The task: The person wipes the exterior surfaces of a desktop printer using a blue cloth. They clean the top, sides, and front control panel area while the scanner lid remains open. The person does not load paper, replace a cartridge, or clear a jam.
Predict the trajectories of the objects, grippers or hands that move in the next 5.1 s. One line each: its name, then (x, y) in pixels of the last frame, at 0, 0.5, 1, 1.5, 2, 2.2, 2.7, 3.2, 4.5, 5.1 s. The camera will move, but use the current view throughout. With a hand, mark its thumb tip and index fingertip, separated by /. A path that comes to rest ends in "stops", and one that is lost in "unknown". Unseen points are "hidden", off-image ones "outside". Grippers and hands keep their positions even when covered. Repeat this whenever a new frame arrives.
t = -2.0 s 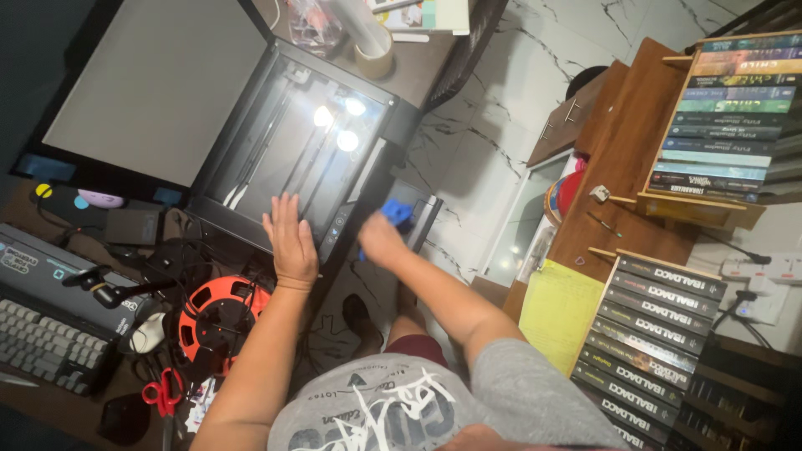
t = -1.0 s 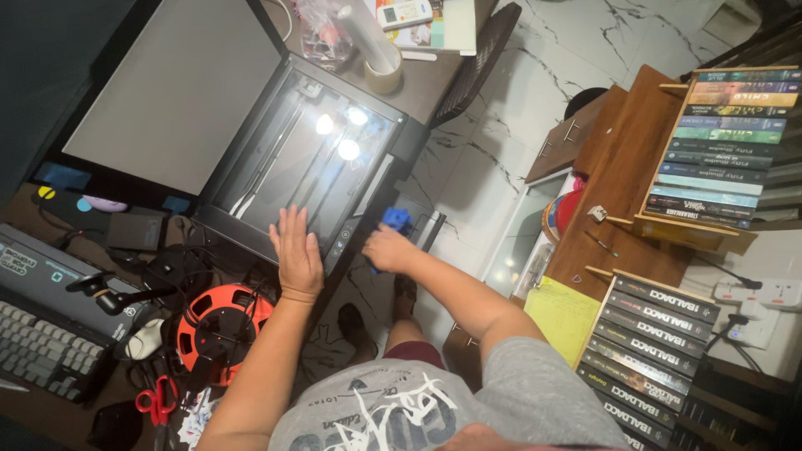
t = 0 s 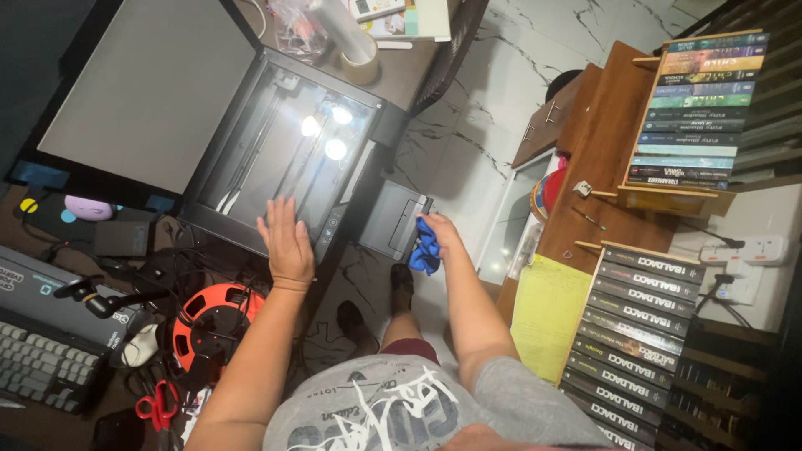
blue cloth: (425, 248) (445, 225) (423, 220) (431, 225) (424, 227) (423, 224) (421, 228) (401, 251) (443, 247) (458, 240)
left hand: (301, 224)/(291, 200) (302, 224)/(291, 200) (303, 223)/(293, 199) (303, 221)/(292, 196) (304, 220)/(293, 196) (305, 221)/(295, 198) (307, 222)/(297, 197) (308, 223)/(297, 199) (305, 222)/(296, 198) (377, 287)/(384, 262)
right hand: (420, 215)/(424, 221) (444, 207)/(450, 201) (403, 206)/(403, 197) (411, 212)/(413, 195) (409, 216)/(406, 205) (429, 210)/(440, 195) (428, 212)/(439, 203) (381, 244)/(378, 227) (413, 235)/(408, 217) (421, 251)/(415, 242)

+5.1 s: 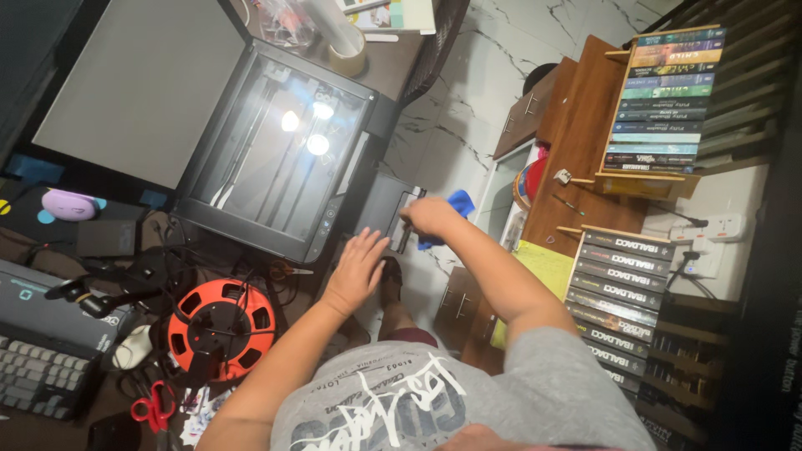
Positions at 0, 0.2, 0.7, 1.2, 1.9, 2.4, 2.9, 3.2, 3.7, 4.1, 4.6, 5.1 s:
blue cloth: (451, 213) (469, 232) (425, 212) (425, 217) (442, 239) (441, 229) (443, 219) (442, 235) (420, 234) (422, 227) (397, 304) (390, 259)
gray printer output tray: (388, 210) (393, 214) (384, 211) (377, 216) (382, 222) (379, 220) (376, 220) (379, 219) (374, 214) stops
left hand: (380, 265)/(384, 239) (380, 263)/(386, 240) (376, 252)/(381, 253) (368, 244)/(377, 245) (364, 246)/(374, 248) (360, 246)/(371, 247) (359, 247)/(371, 247) (359, 245)/(369, 247) (410, 248)/(404, 220) (405, 249)/(404, 224) (394, 249)/(397, 226) (336, 233)/(345, 235)
right hand: (415, 228)/(409, 220) (434, 238)/(427, 232) (399, 202)/(406, 188) (403, 212)/(400, 207) (418, 244)/(415, 242) (414, 236)/(415, 234) (418, 221)/(417, 218) (459, 204)/(449, 205) (428, 213)/(418, 207) (426, 207)/(419, 203) (393, 272)/(386, 274) (365, 254)/(356, 238)

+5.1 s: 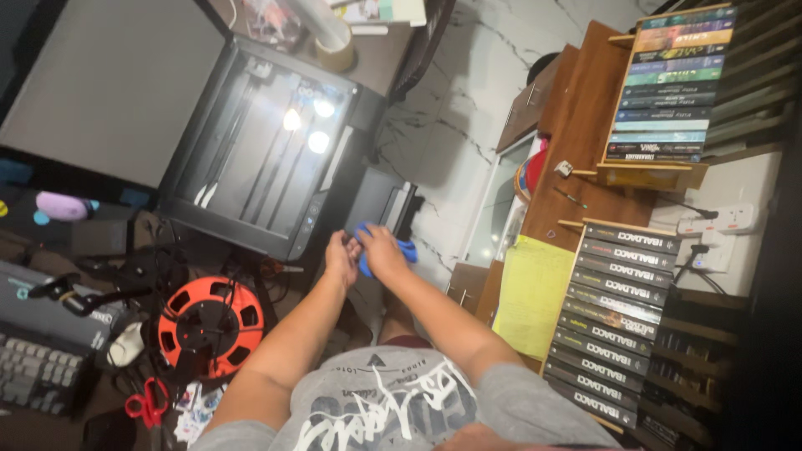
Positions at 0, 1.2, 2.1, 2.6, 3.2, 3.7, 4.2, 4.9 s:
blue cloth: (390, 254) (404, 214) (410, 205) (423, 232) (376, 225) (366, 223) (350, 222) (380, 211)
gray printer output tray: (381, 208) (392, 201) (384, 215) (390, 222) (363, 213) hidden hidden hidden
left hand: (339, 227)/(349, 230) (349, 236)/(366, 237) (347, 242)/(360, 239) (362, 250)/(369, 243) (352, 248)/(361, 245) (338, 255)/(342, 245) (292, 262)/(279, 247) (228, 259)/(215, 257)
right hand: (364, 248)/(357, 232) (367, 220)/(368, 218) (372, 203)/(370, 194) (426, 213)/(423, 204) (375, 195)/(375, 190) (368, 192)/(364, 187) (354, 189)/(362, 174) (352, 206)/(355, 204)

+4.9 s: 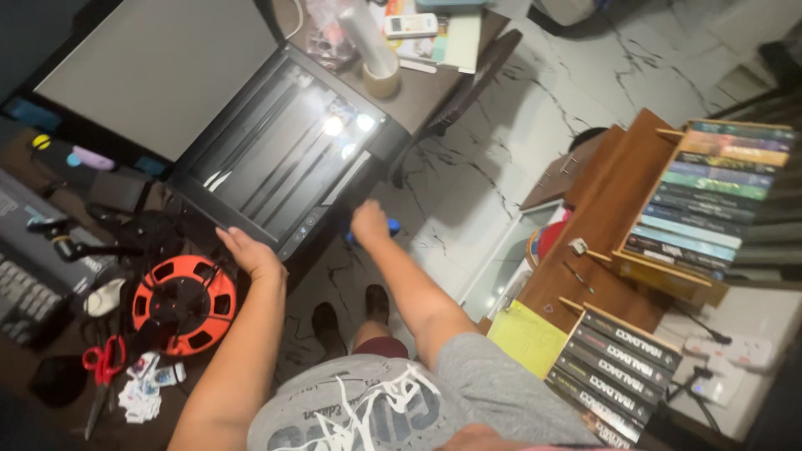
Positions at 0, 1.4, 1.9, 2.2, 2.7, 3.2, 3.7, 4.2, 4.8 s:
blue cloth: (383, 228) (347, 206) (347, 207) (348, 207) (348, 238) (338, 222) (343, 212) (342, 194) (329, 219)
left hand: (230, 231)/(220, 228) (235, 228)/(218, 224) (233, 227)/(217, 224) (232, 231)/(220, 228) (225, 237)/(247, 228) (240, 232)/(231, 220) (242, 230)/(229, 218) (239, 227)/(226, 215) (243, 220)/(228, 208)
right hand: (359, 216)/(362, 215) (360, 191)/(375, 170) (358, 192)/(373, 168) (359, 194)/(373, 171) (355, 212)/(362, 203) (351, 199)/(368, 182) (360, 187)/(370, 171) (353, 182)/(366, 164) (332, 209)/(347, 195)

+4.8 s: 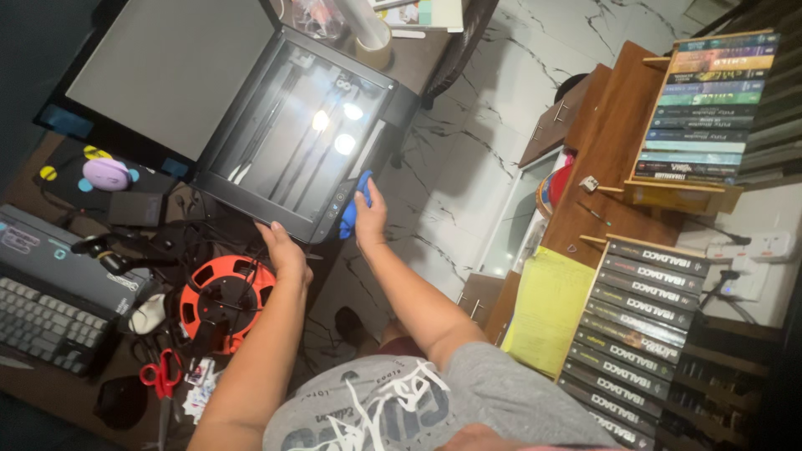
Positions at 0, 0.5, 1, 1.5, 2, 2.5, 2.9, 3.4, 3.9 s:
blue cloth: (355, 207) (322, 255) (324, 238) (337, 238) (357, 197) (359, 181) (331, 249) (324, 258) (316, 283)
left hand: (274, 223)/(255, 216) (272, 219)/(255, 213) (275, 219)/(257, 214) (274, 224)/(256, 218) (277, 228)/(258, 221) (274, 229)/(257, 222) (277, 233)/(272, 226) (289, 261)/(306, 247) (298, 286)/(302, 261)
right hand: (357, 196)/(367, 180) (335, 235)/(338, 216) (333, 239)/(344, 214) (339, 235)/(348, 208) (359, 200)/(368, 173) (363, 187)/(366, 158) (315, 274)/(292, 252) (295, 273)/(278, 245) (321, 283)/(306, 257)

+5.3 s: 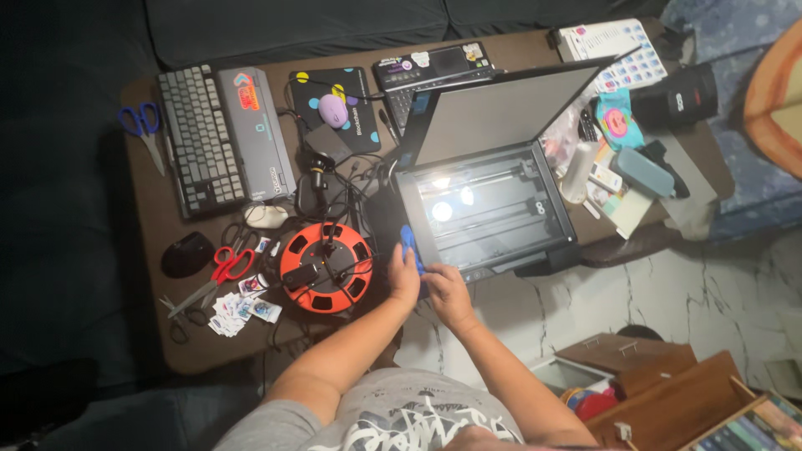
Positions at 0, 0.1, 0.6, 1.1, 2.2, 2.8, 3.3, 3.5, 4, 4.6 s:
blue cloth: (410, 244) (404, 223) (399, 226) hidden (395, 215) (406, 203) (385, 195) (380, 172) (378, 179) hidden
left hand: (410, 249)/(406, 242) (404, 226)/(398, 218) (401, 232)/(393, 226) (392, 200)/(396, 205) (395, 218)/(393, 209) (406, 213)/(403, 205) (388, 201)/(385, 201) (381, 177)/(373, 172) (381, 183)/(380, 183) (390, 200)/(389, 196)

